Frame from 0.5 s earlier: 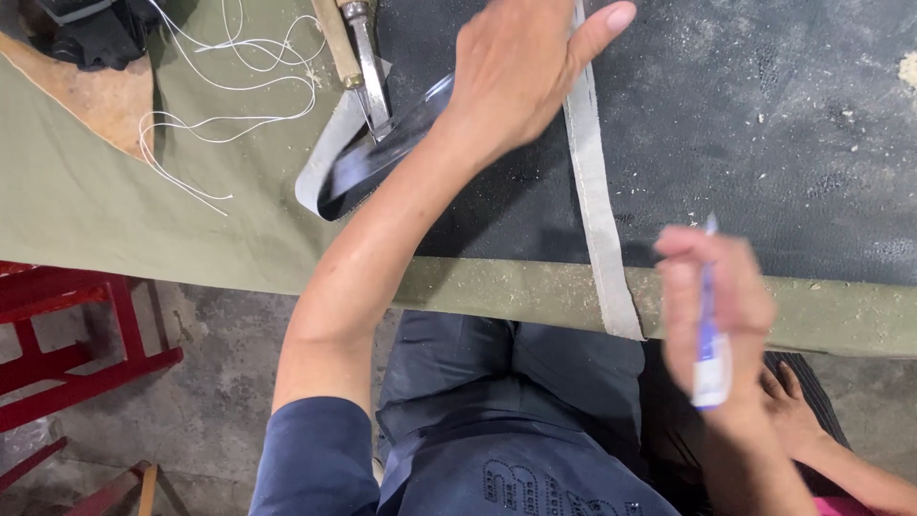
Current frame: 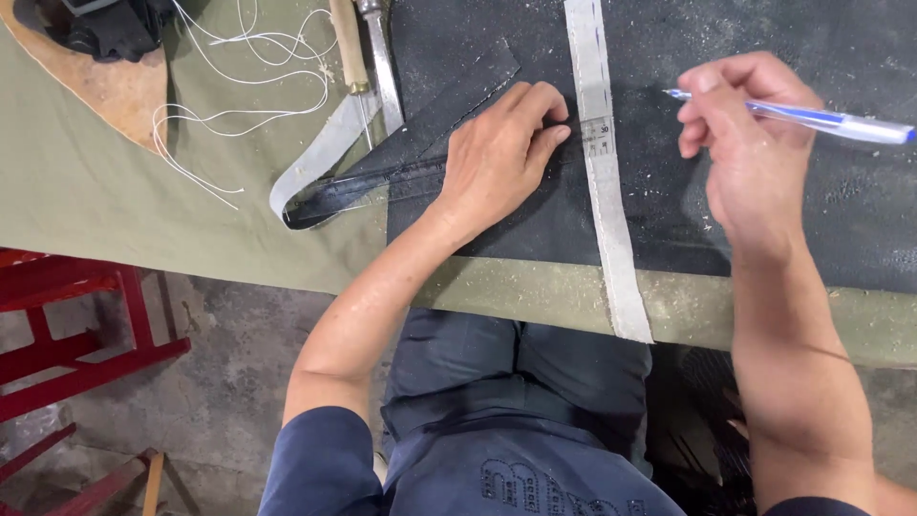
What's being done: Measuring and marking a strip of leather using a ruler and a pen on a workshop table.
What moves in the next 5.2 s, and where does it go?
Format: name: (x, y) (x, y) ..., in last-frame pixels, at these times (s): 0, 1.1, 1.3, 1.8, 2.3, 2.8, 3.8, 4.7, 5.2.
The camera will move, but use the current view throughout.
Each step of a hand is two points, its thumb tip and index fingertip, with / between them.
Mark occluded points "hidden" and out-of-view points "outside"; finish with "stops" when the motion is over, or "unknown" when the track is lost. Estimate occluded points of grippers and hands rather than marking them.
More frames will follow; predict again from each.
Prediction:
blue and white ballpoint pen: (795, 116) (777, 124) (774, 125) (719, 147) (702, 144) (702, 143) (706, 144) (738, 143) (734, 138)
left hand: (556, 127)/(554, 121) (557, 124)/(551, 125) (557, 124)/(550, 126) (555, 126)/(550, 124) (558, 125)/(550, 125) (560, 125)/(550, 124) (560, 124)/(551, 123) (548, 142)/(543, 142) (557, 142)/(553, 142)
right hand: (699, 72)/(687, 84) (685, 83)/(689, 98) (681, 87)/(686, 100) (633, 111)/(657, 122) (620, 112)/(636, 120) (619, 115)/(634, 125) (620, 119)/(636, 135) (661, 91)/(648, 89) (656, 101)/(667, 110)

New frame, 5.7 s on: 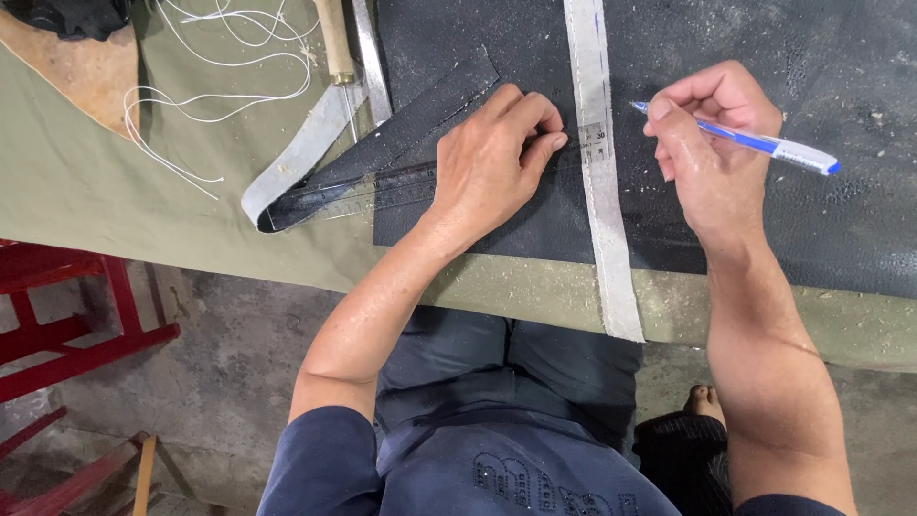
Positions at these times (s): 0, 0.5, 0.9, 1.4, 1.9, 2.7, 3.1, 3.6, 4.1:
blue and white ballpoint pen: (736, 136) (737, 142) (736, 142) (733, 144) (712, 152) (704, 167) (724, 153) (731, 104) (789, 66)
clear plastic ruler: (433, 179) (434, 180) (434, 180) (435, 180) (434, 178) (434, 177) (433, 179) (257, 204) hidden
left hand: (554, 135)/(549, 136) (555, 136)/(549, 134) (557, 136)/(548, 134) (559, 136)/(548, 135) (558, 135)/(547, 135) (562, 136)/(547, 131) (560, 134)/(552, 134) outside unknown
right hand: (658, 98)/(665, 109) (654, 113)/(661, 121) (652, 117)/(657, 123) (649, 119)/(654, 126) (632, 131)/(635, 133) (638, 144)/(629, 154) (652, 125)/(641, 132) (783, 93)/(760, 38) (789, 69)/(865, 22)

